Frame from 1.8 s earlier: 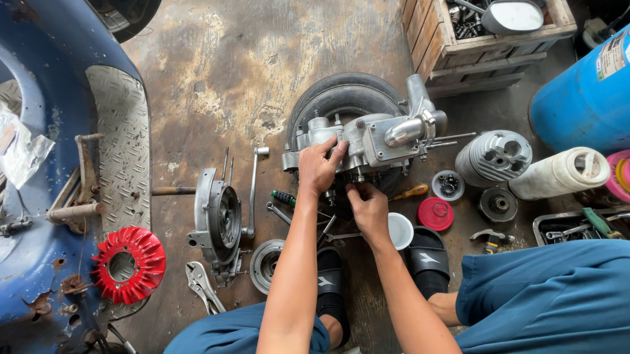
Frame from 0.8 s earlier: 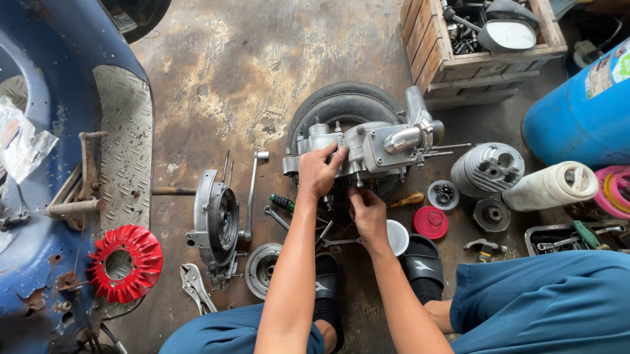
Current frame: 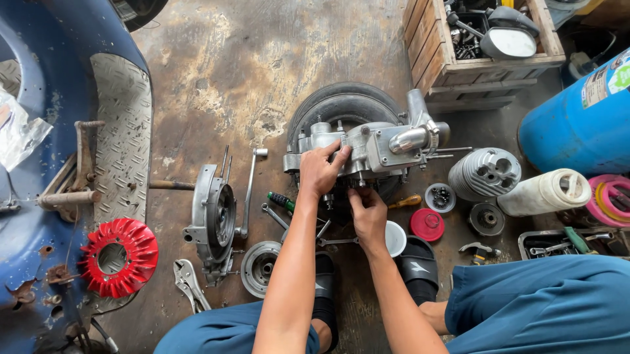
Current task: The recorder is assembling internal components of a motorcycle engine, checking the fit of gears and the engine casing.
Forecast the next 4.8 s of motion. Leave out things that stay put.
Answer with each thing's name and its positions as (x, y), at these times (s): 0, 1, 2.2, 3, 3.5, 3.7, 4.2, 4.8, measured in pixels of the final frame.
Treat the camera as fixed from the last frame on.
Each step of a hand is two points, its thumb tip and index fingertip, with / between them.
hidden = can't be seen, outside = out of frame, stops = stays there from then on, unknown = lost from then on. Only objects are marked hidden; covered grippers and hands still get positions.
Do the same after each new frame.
right hand: (351, 189)/(352, 196) (382, 197)/(391, 198) (375, 188)/(380, 194) (388, 187)/(371, 200) (394, 188)/(369, 196) stops

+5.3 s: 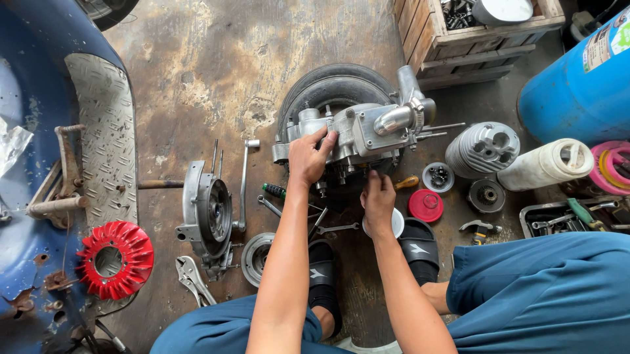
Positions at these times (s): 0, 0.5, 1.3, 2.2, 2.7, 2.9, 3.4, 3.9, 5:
right hand: (375, 171)/(367, 178) (363, 166)/(371, 168) (366, 167)/(370, 169) (366, 173)/(371, 173) (359, 178)/(361, 183) (361, 178)/(363, 181) (368, 169)/(373, 170) (372, 169)/(372, 172) (377, 165)/(369, 182)

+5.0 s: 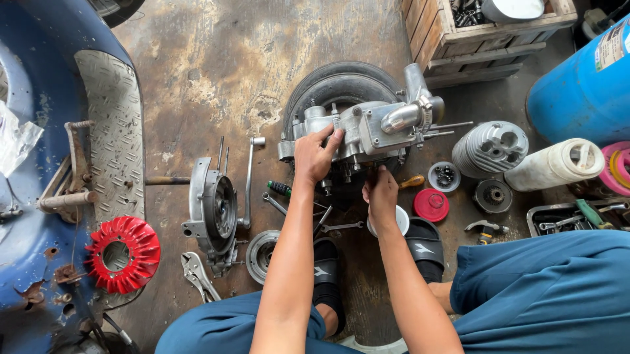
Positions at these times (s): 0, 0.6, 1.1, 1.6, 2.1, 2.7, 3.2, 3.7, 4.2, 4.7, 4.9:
left hand: (340, 132)/(337, 123) (340, 133)/(338, 125) (340, 133)/(337, 125) (339, 132)/(337, 125) (338, 133)/(336, 125) (321, 126)/(333, 123) (302, 122)/(321, 146) (323, 141)/(329, 154) (317, 142)/(330, 151) (304, 159)/(326, 147) (302, 159)/(326, 147)
right hand: (383, 164)/(375, 181) (381, 165)/(375, 177) (378, 165)/(374, 179) (379, 165)/(373, 179) (392, 168)/(371, 179) (375, 190)/(374, 180) (387, 184)/(388, 184) (383, 178)/(384, 180) (384, 179)/(384, 176) (371, 182)/(371, 178) (363, 182)/(362, 178)

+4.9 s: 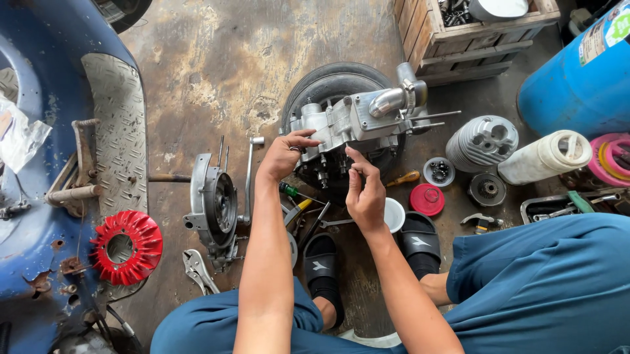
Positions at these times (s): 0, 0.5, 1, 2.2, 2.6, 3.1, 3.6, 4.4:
left hand: (297, 152)/(320, 140) (301, 154)/(310, 138) (296, 139)/(307, 131) (325, 147)/(317, 140) (326, 147)/(319, 140) (324, 145)/(316, 139) stops
right hand: (353, 168)/(352, 165) (353, 165)/(353, 161) (354, 165)/(354, 160) (373, 167)/(375, 165) (381, 178)/(385, 176) (349, 189)/(350, 180) (338, 193)/(345, 175) (374, 171)/(364, 171)

